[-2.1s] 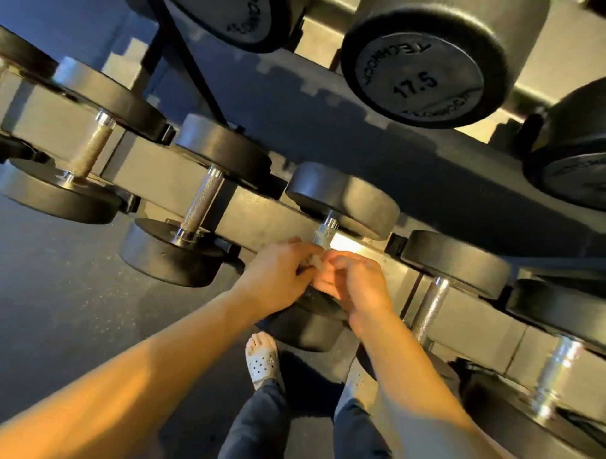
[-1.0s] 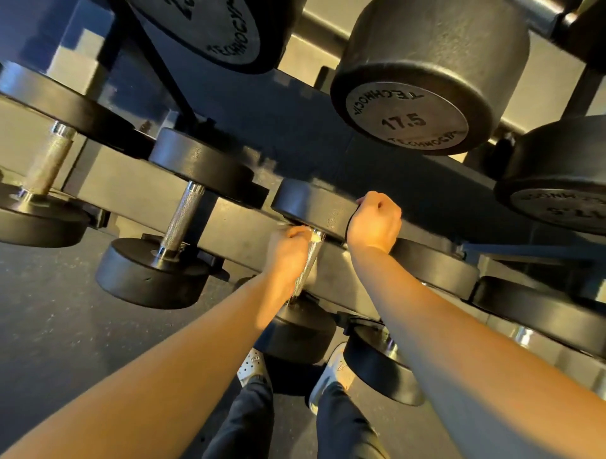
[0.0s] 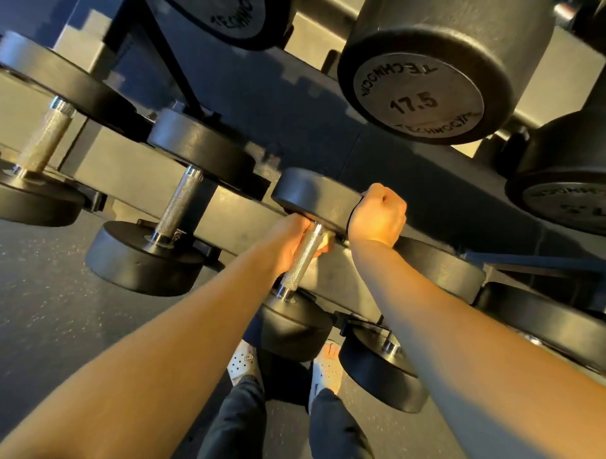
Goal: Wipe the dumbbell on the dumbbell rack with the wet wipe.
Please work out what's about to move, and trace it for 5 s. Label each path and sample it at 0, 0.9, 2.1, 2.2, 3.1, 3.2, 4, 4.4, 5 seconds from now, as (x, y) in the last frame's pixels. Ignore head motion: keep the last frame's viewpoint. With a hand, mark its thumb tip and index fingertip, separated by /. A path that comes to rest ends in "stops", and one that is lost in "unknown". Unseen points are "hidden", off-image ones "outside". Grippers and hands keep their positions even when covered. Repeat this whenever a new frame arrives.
crumpled white wet wipe: (322, 241) (301, 231) (316, 240) (318, 237) (314, 248) (304, 261) (317, 244) (311, 246) (316, 253)
left hand: (314, 225)/(325, 232) (302, 226)/(300, 233) (266, 265)/(274, 278) (263, 265)/(274, 280) (262, 269)/(269, 287) (262, 269)/(267, 287) (258, 270)/(268, 288) (256, 267)/(263, 285) (262, 271)/(268, 283)
right hand: (375, 195)/(359, 205) (368, 217)/(368, 206) (320, 233)/(295, 233) (322, 239)/(303, 237) (315, 245)/(312, 256) (299, 259)/(302, 272) (308, 251)/(302, 263) (309, 254)/(313, 271) (322, 256)/(313, 260)

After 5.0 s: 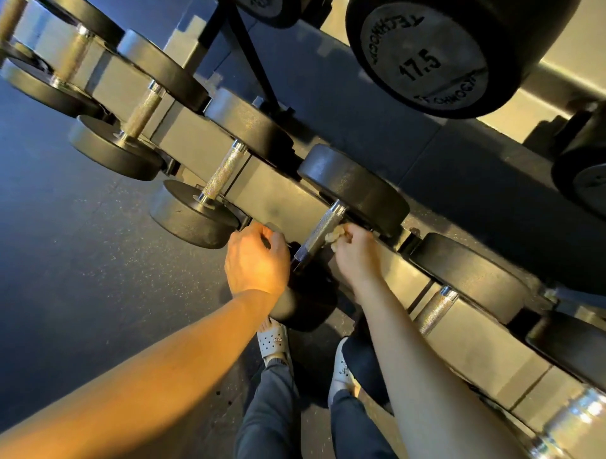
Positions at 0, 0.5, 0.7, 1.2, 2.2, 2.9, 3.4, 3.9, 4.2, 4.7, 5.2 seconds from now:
crumpled white wet wipe: (335, 235) (314, 245) hidden hidden (231, 237) (209, 197) (217, 202) (194, 193) hidden hidden hidden
left hand: (270, 235)/(276, 248) (267, 232)/(272, 250) (262, 233)/(271, 248) (255, 229)/(271, 237) (224, 235)/(221, 221) (133, 190)/(139, 187) (152, 186)/(162, 183) stops
right hand: (341, 239)/(331, 241) (316, 247)/(317, 249) (300, 236)/(304, 234) (302, 242)/(307, 246) (233, 218)/(225, 220) (211, 198)/(207, 195) (205, 196)/(215, 202) (206, 201)/(199, 198) (206, 199)/(205, 198) (210, 183)/(210, 184) (222, 170)/(219, 167)

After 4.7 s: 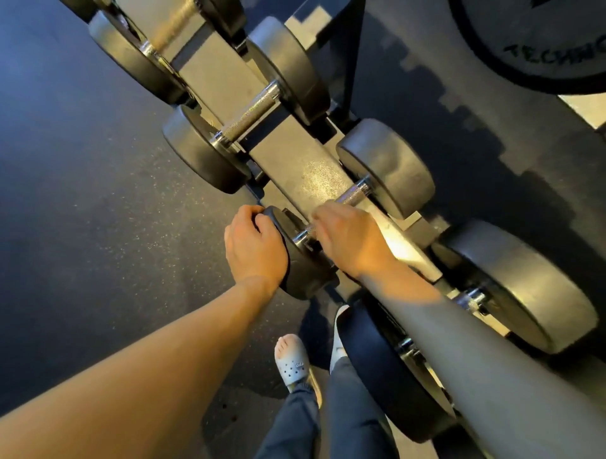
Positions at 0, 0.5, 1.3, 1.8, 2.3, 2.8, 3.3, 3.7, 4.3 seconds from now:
crumpled white wet wipe: hidden hidden (309, 242) (333, 224) (325, 242) (317, 247) (298, 220) (317, 245) hidden
right hand: (319, 222)/(319, 222) (332, 207)/(328, 201) (311, 242)/(308, 239) (332, 225)/(334, 227) (330, 242)/(322, 242) (324, 248)/(315, 253) (305, 218)/(304, 217) (297, 228)/(308, 238) (300, 227)/(307, 230)

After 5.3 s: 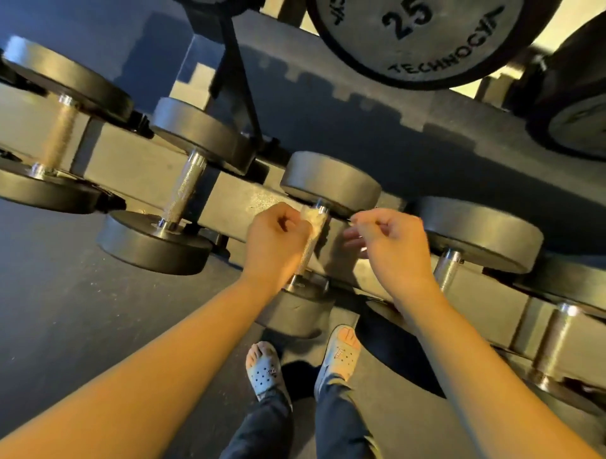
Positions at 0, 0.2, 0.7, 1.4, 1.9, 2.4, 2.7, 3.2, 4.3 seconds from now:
crumpled white wet wipe: (312, 219) (318, 215) (315, 212) (310, 207) (317, 214) (318, 210) (306, 247) (330, 240) (314, 232)
left hand: (300, 225)/(304, 232) (324, 216)/(321, 217) (312, 213)/(320, 215) (315, 211)/(319, 210) (323, 213)/(312, 218) (325, 212)/(316, 218) (308, 252)/(299, 247) (313, 235)/(323, 234) (339, 142)/(330, 169)
right hand: (362, 218)/(347, 216) (359, 152)/(378, 158) (361, 154)/(351, 169) (363, 153)/(349, 169) (363, 153)/(350, 169) (362, 153)/(350, 170) (364, 155)/(352, 170) (337, 234)/(335, 231) (324, 219)/(314, 224)

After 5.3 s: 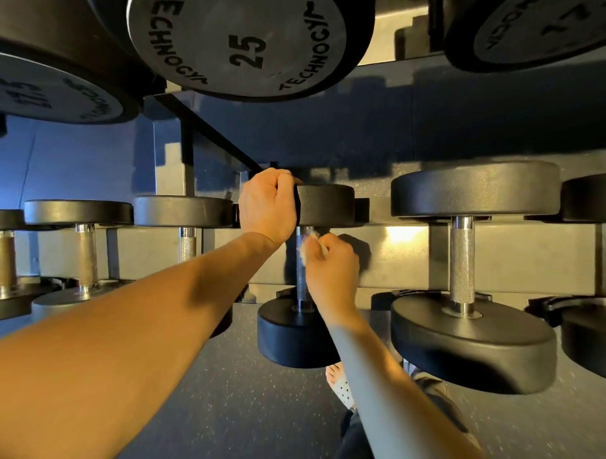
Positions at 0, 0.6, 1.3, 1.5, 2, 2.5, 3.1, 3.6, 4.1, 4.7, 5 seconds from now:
crumpled white wet wipe: (307, 248) (302, 263) (307, 286) (317, 240) (314, 248) (312, 250) (306, 292) (296, 256) (298, 235) (299, 240) hidden
left hand: (281, 172)/(294, 189) (282, 172)/(295, 189) (281, 172)/(295, 188) (282, 171)/(297, 188) (281, 173)/(295, 193) (280, 171)/(294, 191) (279, 168)/(291, 183) (296, 249)/(296, 247) (296, 239)/(307, 239) (304, 246)/(311, 246) (294, 245)/(300, 248)
right hand: (314, 234)/(312, 257) (307, 247)/(307, 268) (316, 275)/(314, 285) (321, 238)/(315, 242) (321, 244)/(313, 259) (322, 254)/(318, 268) (307, 282)/(306, 294) (298, 238)/(299, 257) (261, 182)/(274, 193) (265, 182)/(273, 190) (266, 180)/(274, 189)

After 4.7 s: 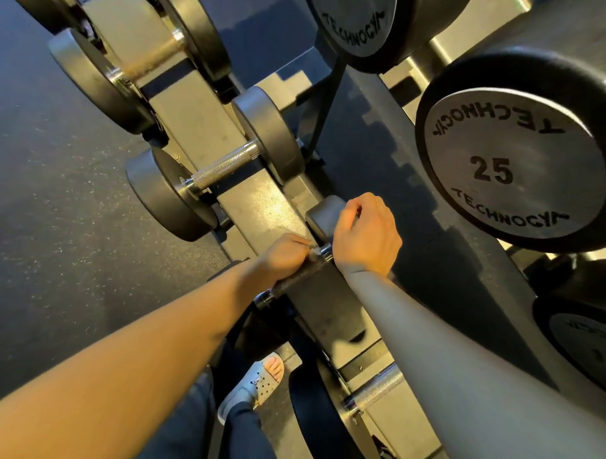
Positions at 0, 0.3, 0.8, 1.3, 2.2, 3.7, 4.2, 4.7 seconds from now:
crumpled white wet wipe: (314, 252) hidden hidden hidden (188, 238) hidden (216, 198) (199, 195)
left hand: (311, 259)/(317, 265) (305, 249)/(311, 259) (316, 256)/(309, 266) (284, 274)/(279, 274) (177, 227)/(197, 233) (144, 144)/(166, 156) (140, 142)/(158, 141) (139, 144)/(156, 143)
right hand: (353, 201)/(348, 210) (356, 202)/(350, 210) (353, 203)/(349, 212) (353, 201)/(349, 211) (193, 231)/(194, 223) (205, 196)/(192, 183) (222, 187)/(217, 187) (199, 195)/(192, 194)

